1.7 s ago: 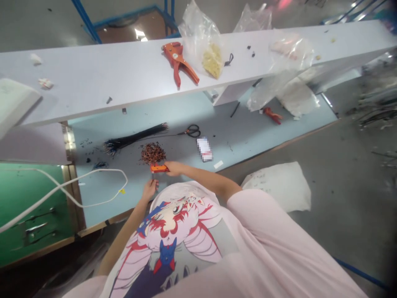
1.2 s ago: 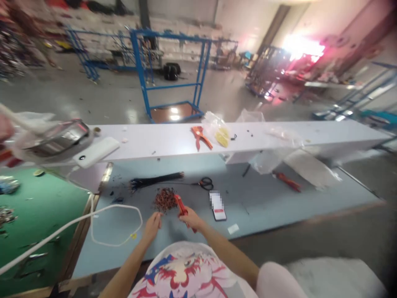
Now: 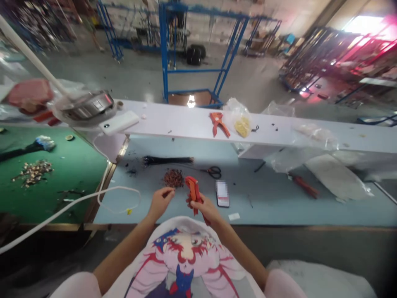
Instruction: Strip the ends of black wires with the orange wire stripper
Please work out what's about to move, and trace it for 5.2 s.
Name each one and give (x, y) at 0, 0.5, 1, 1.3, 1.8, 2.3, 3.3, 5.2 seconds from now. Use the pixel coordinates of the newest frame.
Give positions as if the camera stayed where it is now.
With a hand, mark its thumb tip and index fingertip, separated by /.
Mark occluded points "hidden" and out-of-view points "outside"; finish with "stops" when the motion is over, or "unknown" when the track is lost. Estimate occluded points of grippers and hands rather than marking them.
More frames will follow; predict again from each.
orange wire stripper: (194, 191) (193, 197) (192, 201) (193, 202) (194, 202) (194, 203) (194, 197) (186, 192)
right hand: (190, 203)/(189, 197) (191, 208)/(184, 206) (190, 215)/(183, 213) (189, 216)/(184, 215) (189, 216)/(186, 218) (188, 218)/(191, 220) (193, 207)/(188, 204) (184, 205)/(186, 198)

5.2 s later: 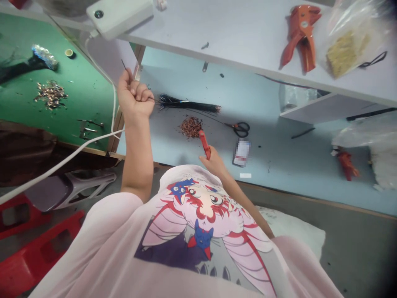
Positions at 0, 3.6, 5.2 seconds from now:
right hand: (201, 157)/(204, 149) (187, 154)/(188, 156) (185, 157)/(186, 160)

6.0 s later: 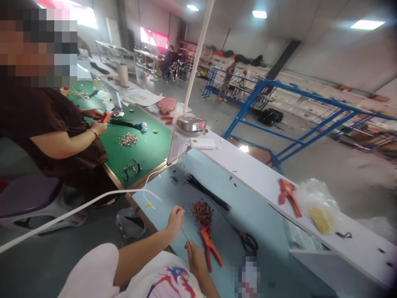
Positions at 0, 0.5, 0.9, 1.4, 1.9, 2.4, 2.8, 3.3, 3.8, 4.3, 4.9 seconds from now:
orange wire stripper: (208, 243) (207, 241) (209, 239) (217, 238) (222, 227) (222, 229) (217, 226) (224, 232) (212, 235) (221, 233) (227, 234)
short black wire: (185, 235) (198, 209) (195, 215) (193, 222) (204, 210) (208, 210) (206, 208) (206, 210) (206, 211) (209, 212) (211, 211)
left hand: (184, 212)/(182, 214) (201, 212)/(202, 214) (182, 228)/(183, 230) (191, 223)/(191, 226) (207, 211)/(205, 211) (210, 212)/(211, 214) (208, 210)/(209, 213) (209, 212)/(210, 215) (208, 212)/(210, 215) (210, 214)/(212, 214) (212, 212)/(213, 214)
right hand: (188, 243)/(186, 251) (209, 259)/(213, 252) (209, 257)/(215, 249) (215, 255)/(209, 243) (216, 246)/(216, 228) (221, 236)/(214, 231) (219, 231)/(210, 227) (217, 234)/(214, 232) (207, 245)/(204, 234) (216, 240)/(210, 232) (221, 242)/(216, 233)

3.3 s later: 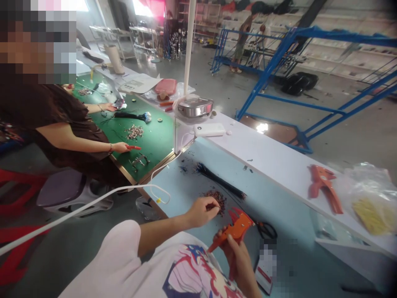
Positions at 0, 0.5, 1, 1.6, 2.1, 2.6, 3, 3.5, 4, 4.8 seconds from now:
orange wire stripper: (236, 230) (223, 232) (233, 233) (245, 235) stops
short black wire: (215, 206) (215, 207) (219, 209) (220, 208) (223, 211) (223, 212) (224, 212) (222, 212) (218, 206) (223, 212)
right hand: (228, 232)/(224, 229) (216, 244)/(214, 231) (226, 242)/(219, 231) (231, 245)/(226, 232) (233, 249)/(226, 236) (233, 247)/(225, 239) (230, 242)/(226, 247) (227, 240)/(229, 257) (235, 240)/(231, 239) (234, 248)/(227, 242)

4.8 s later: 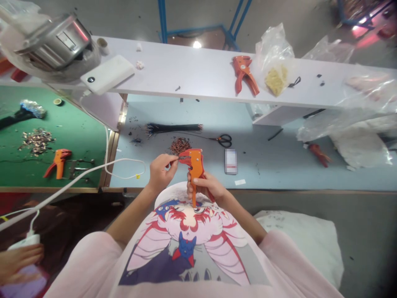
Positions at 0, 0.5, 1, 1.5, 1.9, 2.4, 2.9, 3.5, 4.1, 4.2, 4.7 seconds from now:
orange wire stripper: (196, 166) (196, 166) (195, 166) (211, 156) (197, 162) (196, 164) stops
short black wire: (176, 160) (176, 160) (175, 160) (162, 155) (169, 158) (171, 158) (173, 158) (175, 159) stops
left hand: (176, 162)/(179, 161) (176, 162)/(178, 162) (176, 161)/(178, 162) (162, 158)/(163, 158) (171, 160)/(172, 159) (172, 160)/(174, 159) (173, 160)/(176, 159) (176, 162)/(178, 161) stops
right hand: (193, 181)/(189, 179) (191, 176)/(192, 182) (188, 176)/(196, 187) (204, 163)/(205, 170) (193, 173)/(191, 172) (191, 178)/(188, 175) (192, 181)/(188, 178) (192, 181)/(188, 180) (189, 178)/(190, 183) (189, 178)/(191, 183) (188, 175)/(196, 183)

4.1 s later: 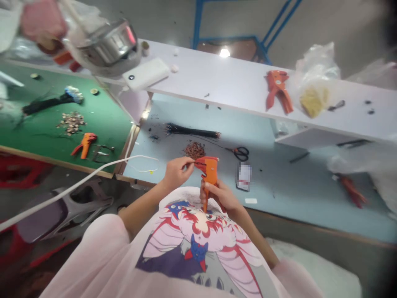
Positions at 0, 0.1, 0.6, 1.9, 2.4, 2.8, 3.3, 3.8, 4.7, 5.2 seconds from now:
orange wire stripper: (210, 173) (211, 175) (212, 172) (208, 187) stops
short black wire: (192, 163) (193, 163) (192, 164) (202, 172) (217, 181) hidden hidden hidden hidden hidden
left hand: (193, 164)/(195, 165) (193, 165)/(195, 166) (192, 165)/(195, 166) (201, 173)/(201, 174) (213, 181)/(211, 182) (205, 189)/(203, 191) (208, 191)/(207, 192) (213, 186)/(216, 182) (197, 199)/(197, 198) (180, 200)/(181, 202)
right hand: (204, 184)/(202, 189) (203, 184)/(203, 190) (202, 181)/(208, 190) (208, 175)/(207, 166) (217, 182)/(211, 182) (206, 186)/(204, 187) (208, 184)/(205, 186) (219, 179)/(212, 180) (202, 195)/(199, 196) (188, 195)/(188, 199)

